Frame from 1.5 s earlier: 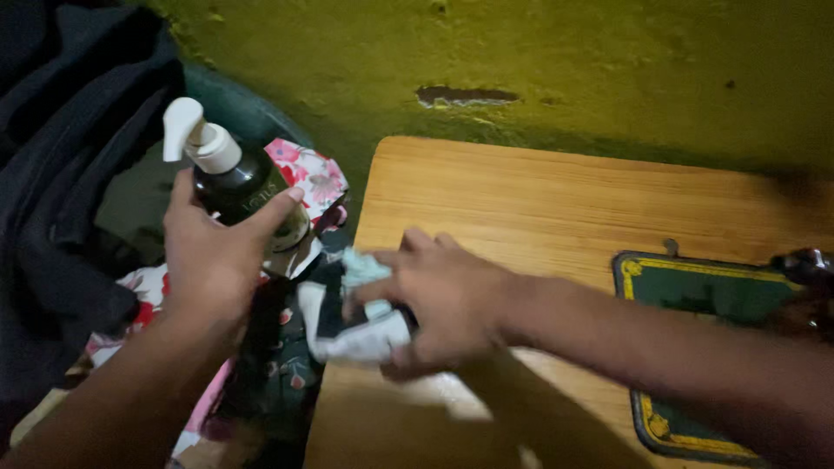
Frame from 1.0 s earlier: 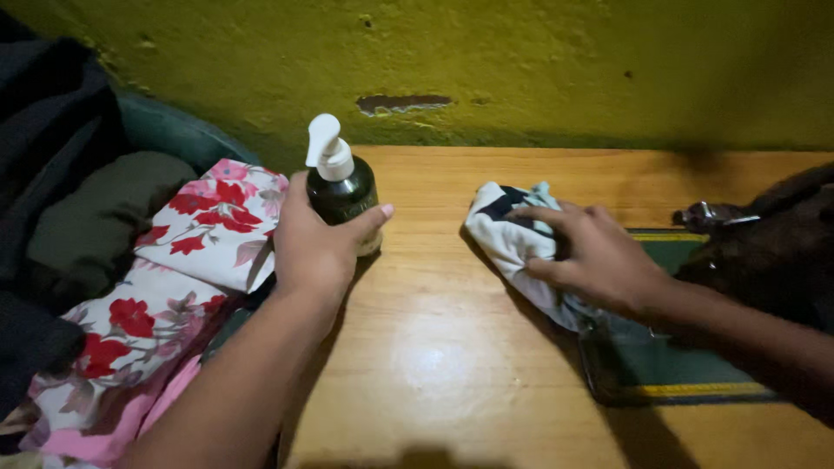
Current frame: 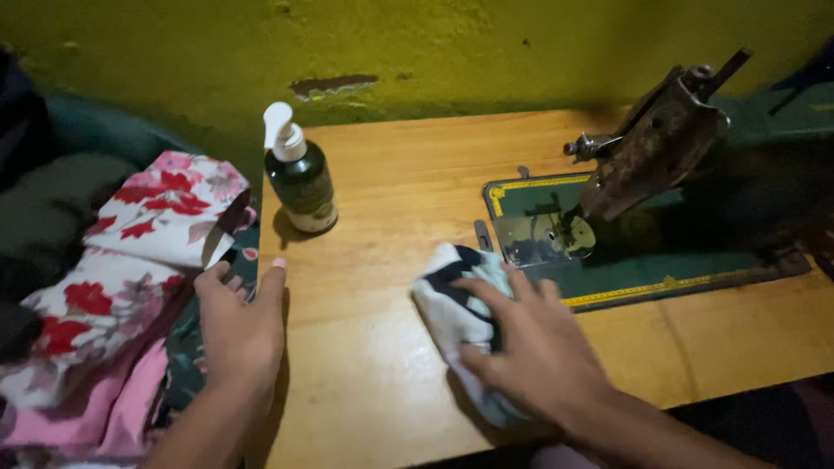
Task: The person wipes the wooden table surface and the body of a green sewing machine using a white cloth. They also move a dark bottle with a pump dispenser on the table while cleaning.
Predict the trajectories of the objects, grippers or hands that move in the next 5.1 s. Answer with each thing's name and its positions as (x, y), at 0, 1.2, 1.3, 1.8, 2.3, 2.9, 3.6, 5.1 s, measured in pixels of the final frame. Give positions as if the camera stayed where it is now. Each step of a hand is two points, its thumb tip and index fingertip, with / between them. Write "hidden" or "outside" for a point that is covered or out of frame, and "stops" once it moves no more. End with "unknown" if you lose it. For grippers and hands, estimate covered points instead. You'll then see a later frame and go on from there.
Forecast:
white, mint and black cloth: (469, 319) outside (372, 437) (458, 342) (604, 372) (498, 391) (767, 314) (646, 335)
left hand: (281, 266)/(220, 265) (232, 404)/(260, 403) (244, 436)/(266, 416) (233, 435)/(238, 421) (443, 333)/(413, 282) (438, 378)/(431, 303) (487, 323)/(433, 293) (502, 284)/(473, 302)
right hand: (463, 361)/(463, 285) outside outside/(376, 445) (462, 380)/(446, 312) (625, 413)/(580, 350) (550, 440)/(499, 398) (816, 345)/(770, 310) (672, 292)/(623, 303)

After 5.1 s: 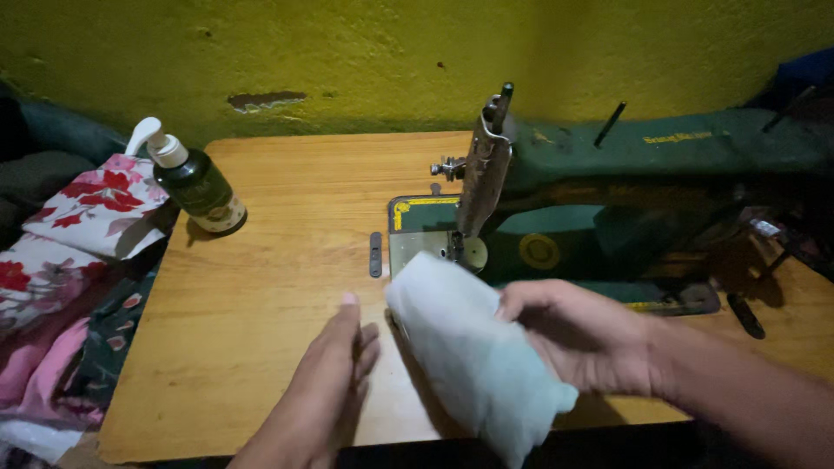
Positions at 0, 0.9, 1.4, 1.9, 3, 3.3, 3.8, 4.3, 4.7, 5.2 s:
white, mint and black cloth: (476, 354) (415, 305) (402, 222) (416, 289) (430, 297) (405, 323) (403, 278) (343, 342) (307, 341) (392, 370)
left hand: (345, 296)/(353, 313) (361, 287)/(389, 265) (427, 208)/(390, 177) (433, 297)/(409, 270) (446, 309)/(438, 254) (407, 331)/(387, 293) (424, 255)/(391, 229) (348, 339)/(322, 298) (308, 316)/(265, 305) (397, 354)/(359, 337)
right hand: (498, 313)/(468, 323) (472, 331)/(427, 372) (533, 342)/(552, 288) (539, 362)/(557, 291) (550, 372)/(560, 295) stops

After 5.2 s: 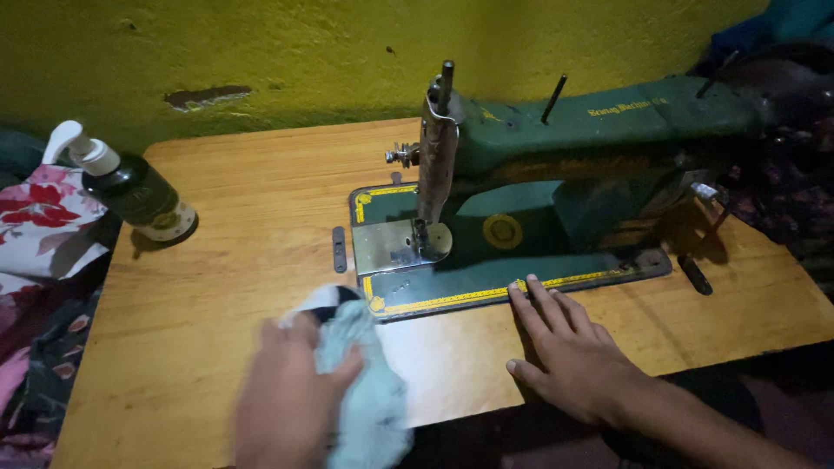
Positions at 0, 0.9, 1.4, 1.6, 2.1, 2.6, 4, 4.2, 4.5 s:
white, mint and black cloth: (354, 375) (393, 378) (269, 373) (292, 380) (252, 405) (144, 369) (641, 321) (595, 317) (490, 351)
left hand: (357, 358)/(317, 344) (396, 338)/(347, 320) (260, 335)/(208, 328) (281, 338)/(222, 333) (176, 415)/(190, 384) (15, 405)/(36, 377) (447, 420)/(414, 282) (449, 426)/(412, 280) (446, 440)/(415, 286)
right hand: (510, 364)/(520, 285) (508, 368)/(519, 289) (509, 373)/(517, 294) (466, 352)/(475, 286) outside/(210, 383) (196, 426)/(123, 366) (667, 365)/(637, 327) (605, 363)/(585, 322) (525, 398)/(469, 376)

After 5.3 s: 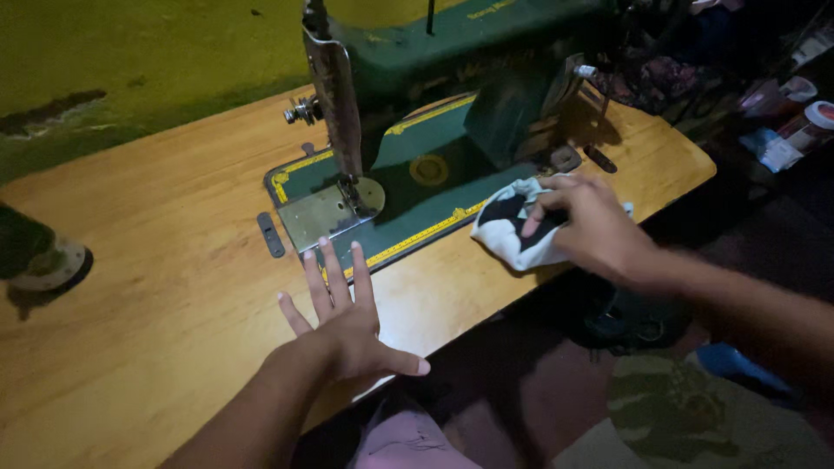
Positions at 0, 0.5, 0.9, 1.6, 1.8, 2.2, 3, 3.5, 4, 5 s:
white, mint and black cloth: (528, 224) (531, 274) (514, 250) (576, 226) (595, 220) (567, 237) (563, 226) (553, 243) (389, 271) (465, 278)
left hand: (424, 379)/(347, 247) (424, 381)/(346, 248) (427, 384)/(347, 249) (426, 386)/(347, 254) (425, 387)/(349, 251) (424, 376)/(348, 246) (352, 386)/(343, 277) (348, 398)/(340, 282) (360, 395)/(336, 305) (314, 351)/(315, 335)
right hand: (547, 247)/(531, 234) (582, 292)/(559, 294) (549, 272)/(529, 266) (619, 242)/(590, 233) (599, 253)/(602, 201) (563, 270)/(563, 215) (564, 263)/(566, 211) (553, 274)/(545, 221) (454, 276)/(400, 271) (507, 297)/(484, 287)

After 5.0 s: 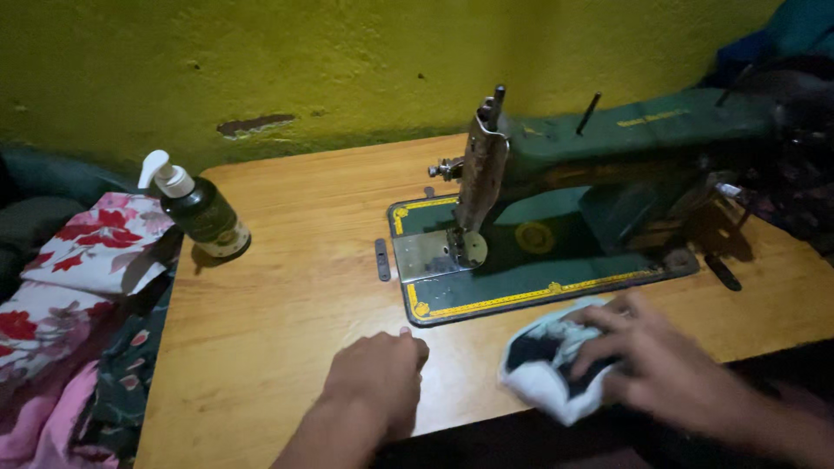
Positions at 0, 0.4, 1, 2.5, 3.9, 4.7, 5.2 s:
white, mint and black cloth: (558, 358) (615, 319) (620, 313) outside (832, 313) (771, 351) (705, 360)
left hand: (405, 381)/(407, 366) (414, 334)/(415, 336) (421, 328)/(412, 327) (687, 359)/(654, 279) (700, 385)/(639, 289) (664, 373)/(633, 292) (586, 314)/(637, 320)
right hand: (598, 391)/(576, 374) (635, 344)/(622, 322) (628, 357)/(608, 302) outside/(820, 296) outside/(820, 296) (776, 368)/(761, 324) (743, 329)/(687, 344)

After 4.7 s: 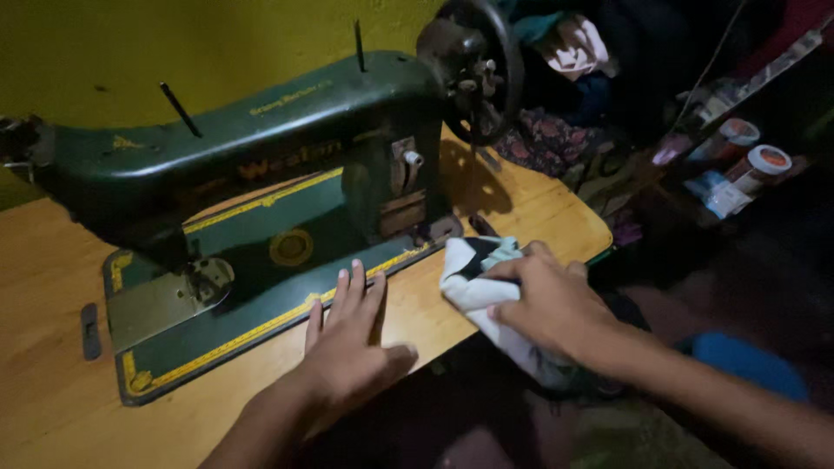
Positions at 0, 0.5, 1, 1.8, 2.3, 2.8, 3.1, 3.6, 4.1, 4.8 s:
white, mint and black cloth: (495, 300) (331, 373) (105, 457) outside (19, 457) (78, 438) (8, 322) (84, 282) (87, 356) outside
left hand: (410, 357)/(376, 277) (107, 392)/(262, 348) outside/(66, 421) (47, 411)/(39, 389) outside/(41, 429) outside/(96, 441) (29, 320)/outside (129, 315)/(117, 290) (125, 397)/(129, 365) outside
right hand: (497, 317)/(489, 274) (363, 324)/(313, 360) (185, 415)/outside (312, 377)/(319, 302) (316, 375)/(323, 302) (315, 377)/(322, 303) (317, 380)/(324, 308) (325, 375)/(328, 304) (317, 378)/(326, 307) (315, 380)/(320, 304)

